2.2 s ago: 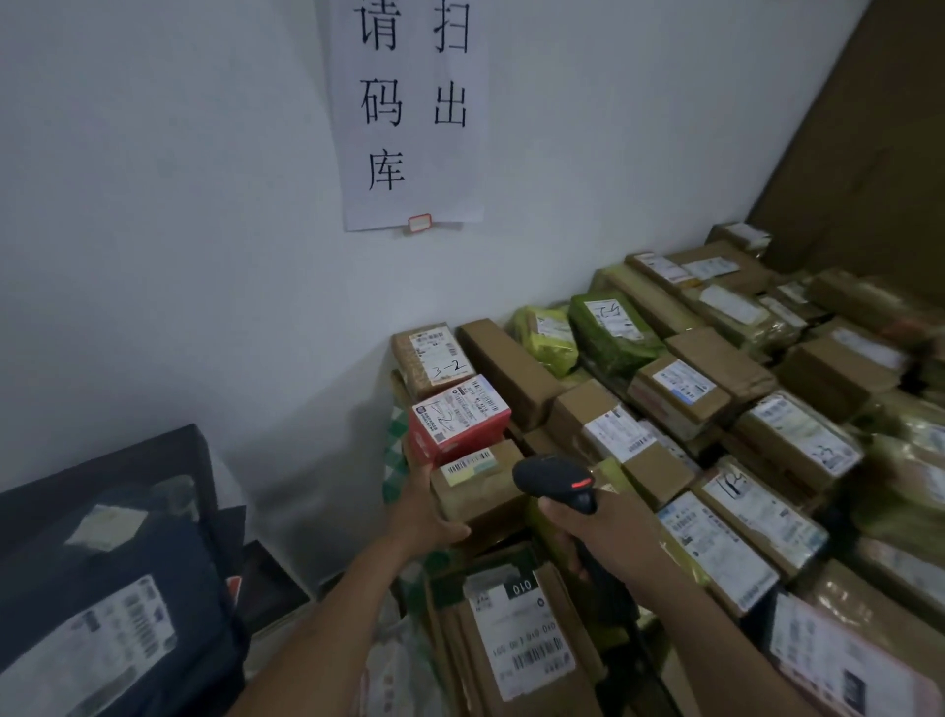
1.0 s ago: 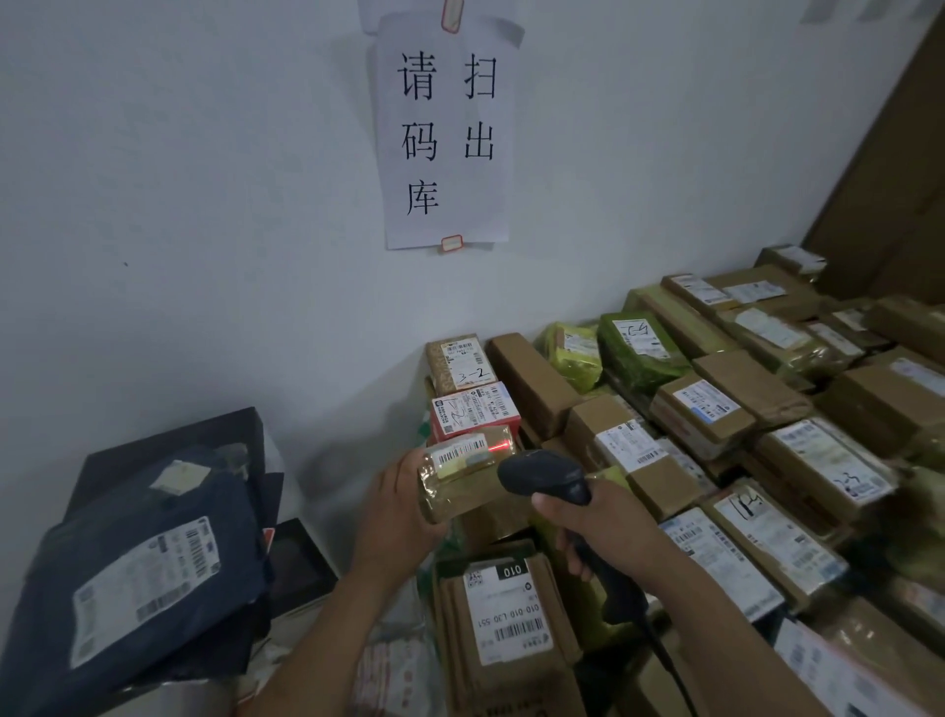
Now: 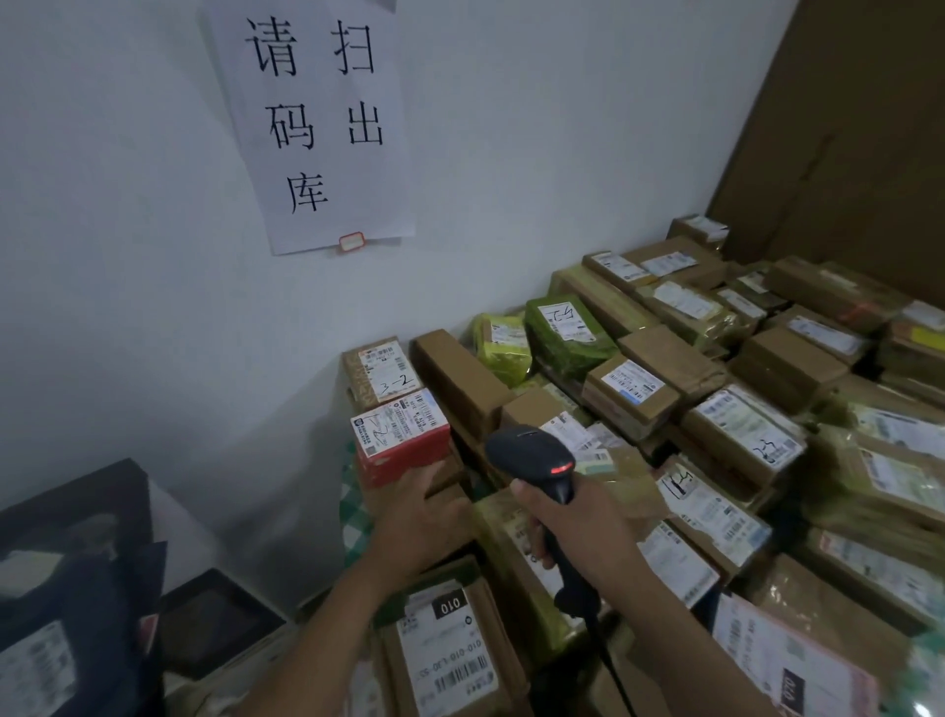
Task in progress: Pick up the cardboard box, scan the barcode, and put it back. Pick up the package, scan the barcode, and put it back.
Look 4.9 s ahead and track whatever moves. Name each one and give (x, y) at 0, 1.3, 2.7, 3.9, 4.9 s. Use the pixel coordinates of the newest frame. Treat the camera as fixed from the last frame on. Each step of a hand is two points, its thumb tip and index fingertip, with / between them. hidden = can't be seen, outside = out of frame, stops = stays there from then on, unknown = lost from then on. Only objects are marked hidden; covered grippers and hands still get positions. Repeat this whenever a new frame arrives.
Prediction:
black barcode scanner: (546, 492) (507, 528) (502, 604) (532, 550) (531, 548)
small yellow-taped box with 010 label: (450, 514) (404, 545) (316, 556) (396, 547) (421, 534)
left hand: (482, 491)/(482, 471) (378, 531)/(365, 492) (279, 533)/(235, 507) (381, 551)/(347, 524) (417, 547)/(422, 494)
right hand: (513, 487)/(533, 519) (475, 525)/(482, 528) (475, 637)/(487, 627) (507, 549)/(532, 600) (509, 548)/(527, 585)

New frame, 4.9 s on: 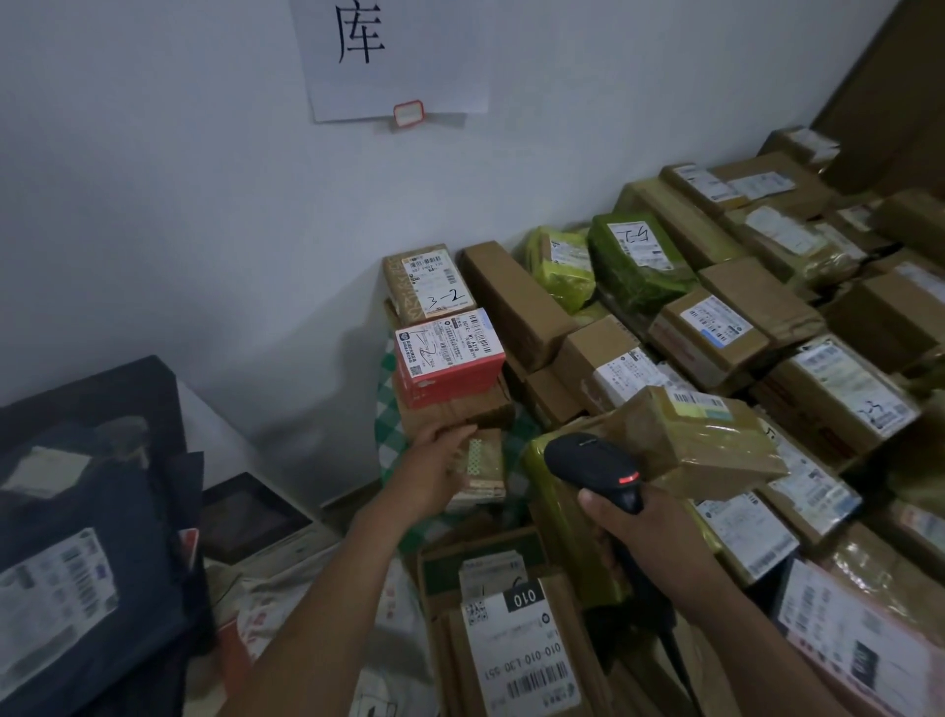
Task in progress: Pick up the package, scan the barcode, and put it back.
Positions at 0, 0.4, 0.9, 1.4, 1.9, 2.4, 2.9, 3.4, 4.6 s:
black barcode scanner: (608, 498) (612, 499) (621, 503) (631, 510) (787, 506) (633, 460) (572, 422) (570, 415) (565, 504)
cardboard box with narrow barcode sticker: (697, 441) (697, 441) (697, 441) (697, 441) (680, 438) (476, 410) (465, 443) (463, 457) (463, 457)
small yellow-taped box with 010 label: (472, 466) (479, 457) (446, 475) (468, 476) (470, 496) stops
red box with white label: (449, 355) (449, 355) (449, 355) (449, 355) (449, 355) (449, 355) (449, 355) (451, 349) (371, 406)
left hand: (464, 477)/(471, 422) (524, 469)/(459, 423) (441, 520)/(419, 453) (466, 478)/(460, 438) (689, 488)/(659, 369) (478, 475)/(429, 393) (461, 424)/(412, 354) (440, 393)/(408, 324) (320, 419)/(357, 322)
right hand: (583, 495)/(602, 537) (583, 497)/(605, 541) (592, 500)/(617, 550) (604, 512)/(625, 547) (754, 496)/(749, 526) (596, 456)/(613, 485) (543, 414)/(555, 451) (542, 406)/(552, 421) (527, 543)/(561, 527)

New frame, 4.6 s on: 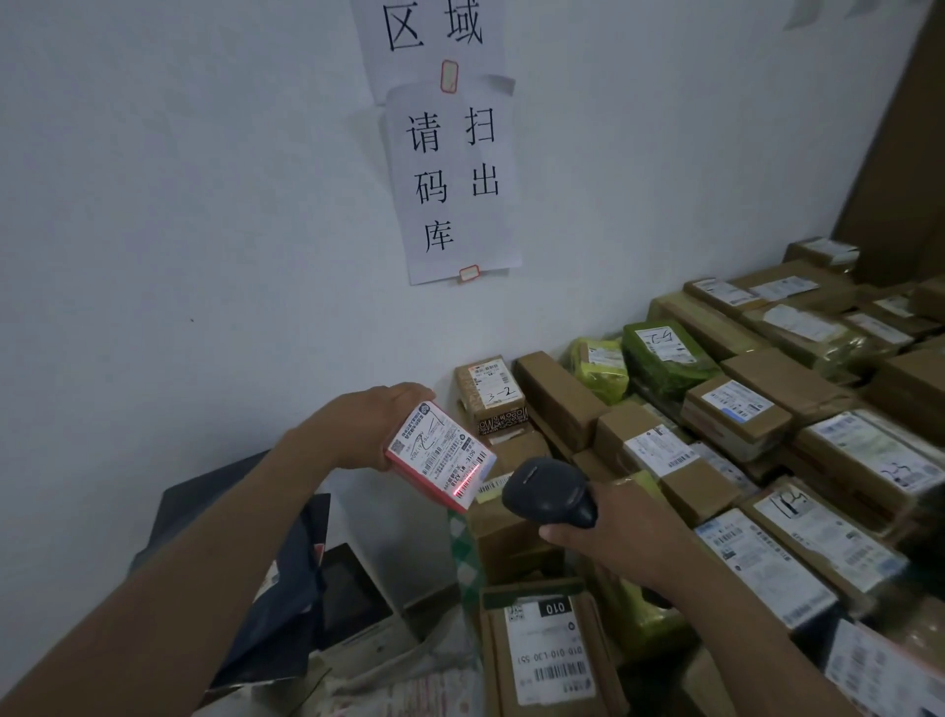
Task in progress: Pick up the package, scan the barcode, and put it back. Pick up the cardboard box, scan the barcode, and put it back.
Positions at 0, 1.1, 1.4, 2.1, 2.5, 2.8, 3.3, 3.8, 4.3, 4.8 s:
black barcode scanner: (564, 507) (672, 439) (662, 422) (554, 448) (543, 462) (544, 459) (577, 433) (642, 441) (666, 475) (646, 491)
red box with white label: (440, 455) (595, 404) (632, 411) (652, 413) stops
brown cardboard box with white and blue label: (520, 451) (520, 451) (520, 451) (501, 451) (492, 461) (494, 460) (477, 394) (501, 431) (531, 449) (511, 467)
left hand: (407, 462)/(432, 399) (589, 433)/(541, 379) (637, 436)/(599, 375) (497, 478)/(490, 458) (489, 478)/(473, 463) (488, 468)/(471, 452) (464, 431)/(425, 388) (478, 439)/(468, 405) (453, 422)/(456, 425) (449, 435)/(446, 433)
right hand: (538, 534)/(563, 525) (647, 426)/(651, 463) (639, 410)/(642, 441) (533, 450)/(547, 468) (522, 463)/(536, 479) (523, 463)/(540, 478) (553, 431)/(564, 446) (625, 425)/(619, 422) (651, 452)/(641, 440) (620, 488)/(614, 468)

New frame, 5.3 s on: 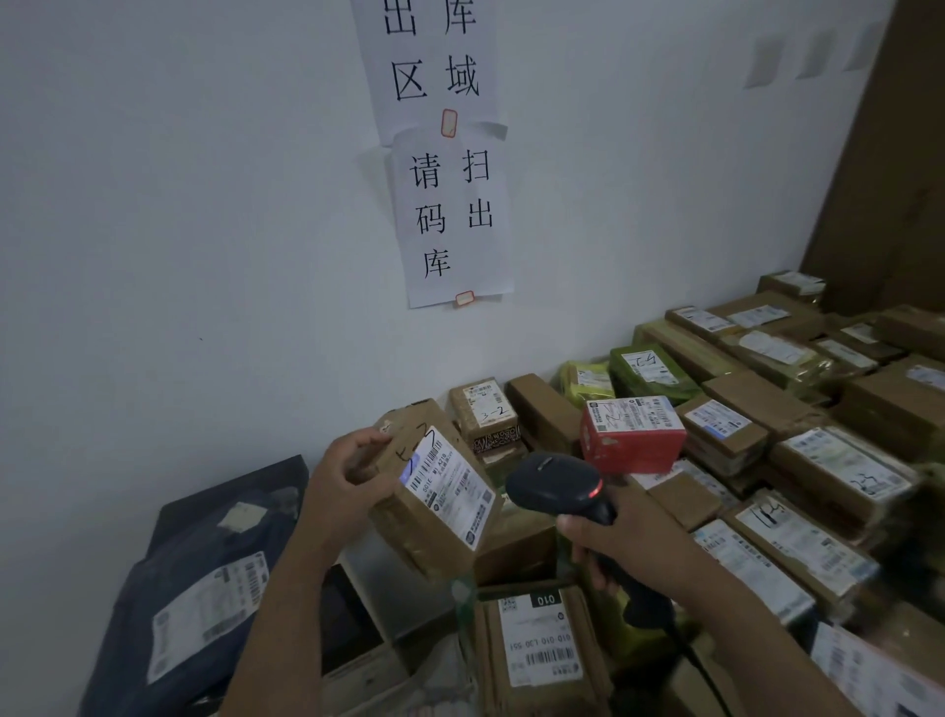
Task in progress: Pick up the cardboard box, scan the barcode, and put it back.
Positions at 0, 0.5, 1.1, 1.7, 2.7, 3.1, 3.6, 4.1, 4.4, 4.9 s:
black barcode scanner: (579, 510) (571, 510) (568, 485) (587, 450) (560, 445) (568, 464) (615, 453) (649, 447) (590, 438) (572, 434)
red box with white label: (632, 433) (632, 433) (632, 433) (632, 433) (632, 433) (632, 433) (632, 433) (609, 418) (511, 424) (490, 441)
brown cardboard box with white and blue label: (431, 489) (428, 507) (453, 452) (492, 433) (490, 468) (500, 483) (482, 471) (482, 471) (482, 471) hidden
left hand: (402, 471)/(392, 435) (409, 487)/(404, 449) (396, 430)/(386, 417) (460, 468)/(443, 401) (465, 459)/(451, 456) (481, 486)/(476, 485) (544, 442)/(525, 414) (601, 448)/(581, 392) (517, 456)/(489, 413) (491, 413)/(475, 398)
right hand: (557, 518)/(570, 534) (556, 530)/(563, 534) (544, 483)/(544, 479) (579, 435)/(584, 448) (543, 437)/(548, 454) (551, 458)/(556, 472) (592, 449)/(602, 472) (625, 436)/(633, 467) (567, 429)/(577, 457) (552, 428)/(561, 452)

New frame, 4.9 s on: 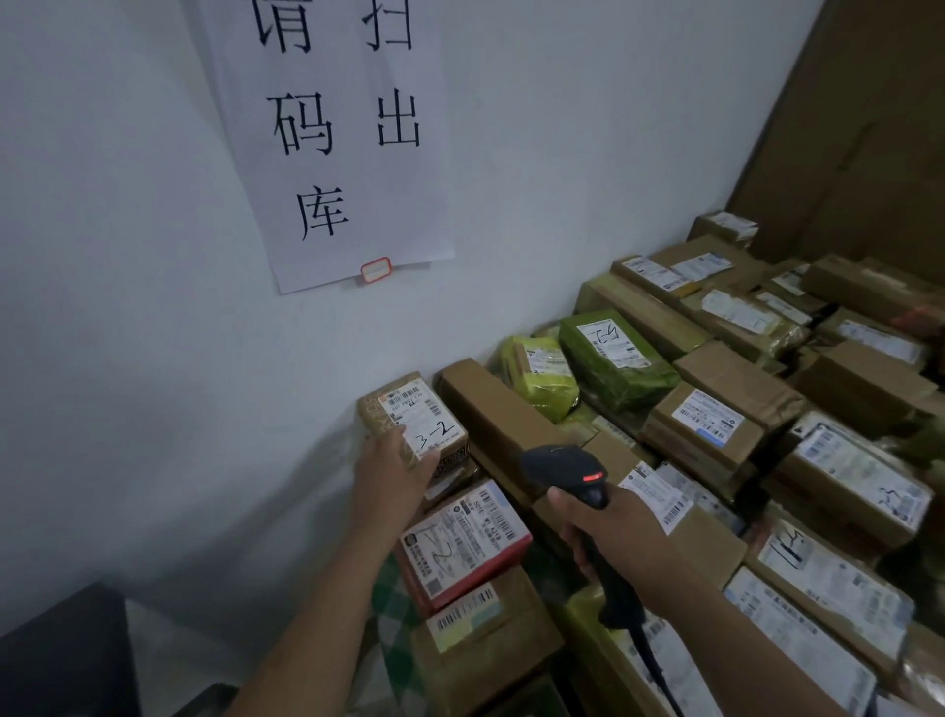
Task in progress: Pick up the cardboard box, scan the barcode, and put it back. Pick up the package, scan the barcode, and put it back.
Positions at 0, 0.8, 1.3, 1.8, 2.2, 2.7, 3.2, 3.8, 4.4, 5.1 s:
black barcode scanner: (580, 503) (592, 490) (751, 537) (858, 596) (934, 715) outside (842, 639) (620, 465) (550, 468) (538, 469)
patterned cardboard box marked 3-2: (413, 424) (448, 418) (652, 482) (680, 542) (502, 569) (513, 595) (535, 549) (533, 398) stops
flat taped box marked 1-5: (447, 482) (447, 482) (447, 482) (447, 482) (447, 482) (447, 482) (447, 482) (447, 482) (447, 482) (422, 433)
left hand: (436, 450)/(405, 424) (482, 427)/(417, 389) (712, 577)/(568, 428) (697, 658)/(531, 492) (537, 651)/(445, 575) (566, 677)/(434, 586) (518, 589)/(453, 539) (517, 398)/(511, 407) (436, 465)/(414, 447) (429, 474)/(420, 466)
right hand: (548, 494)/(565, 531) (562, 472)/(568, 506) (763, 506)/(689, 477) (852, 594)/(778, 551) (927, 712)/(858, 715) outside (797, 621)/(781, 663) (587, 451)/(596, 481) (522, 462)/(538, 496) (515, 470)/(533, 502)

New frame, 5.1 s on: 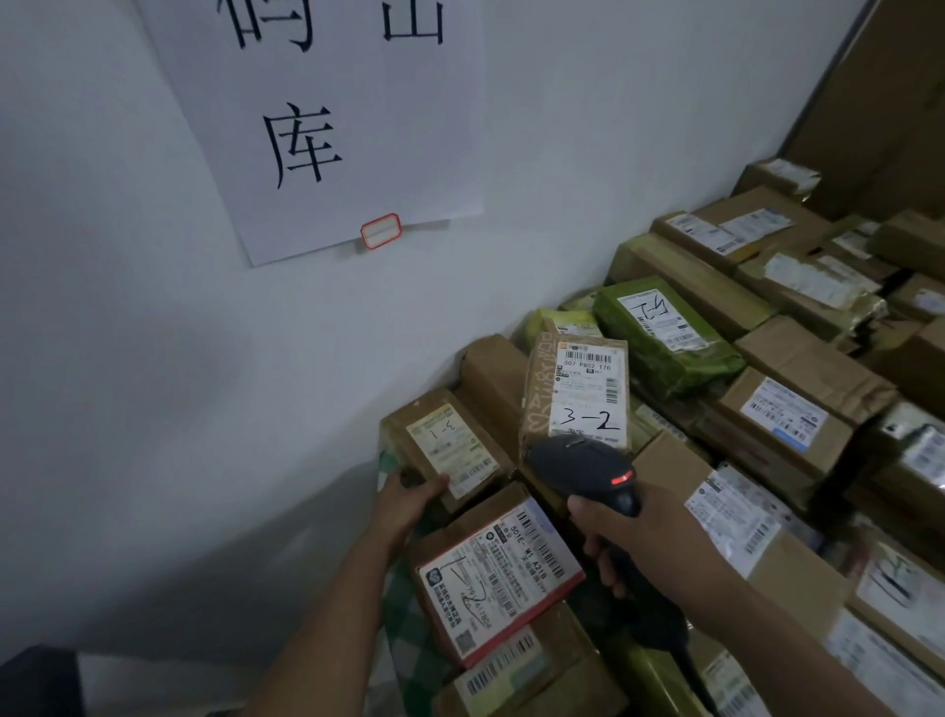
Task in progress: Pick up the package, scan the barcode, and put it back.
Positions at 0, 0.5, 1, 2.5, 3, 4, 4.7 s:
black barcode scanner: (600, 498) (626, 512) (767, 637) (707, 531) (738, 511) (803, 549) hidden
patterned cardboard box marked 3-2: (577, 398) (577, 398) (577, 398) (577, 398) (577, 398) (448, 426) (460, 439)
flat taped box marked 1-5: (446, 448) (438, 448) (432, 421) (444, 452) (459, 458) hidden hidden
left hand: (448, 479)/(436, 467) (440, 478)/(392, 446) (414, 475)/(358, 408) (430, 461)/(431, 457) (483, 408)/(468, 406) (453, 453)/(455, 470) outside/(811, 691)
right hand: (569, 498)/(594, 542) (593, 507)/(617, 547) (708, 634)/(751, 686) (661, 522)/(681, 571) (695, 493)/(708, 546) (755, 524)/(764, 566) unknown

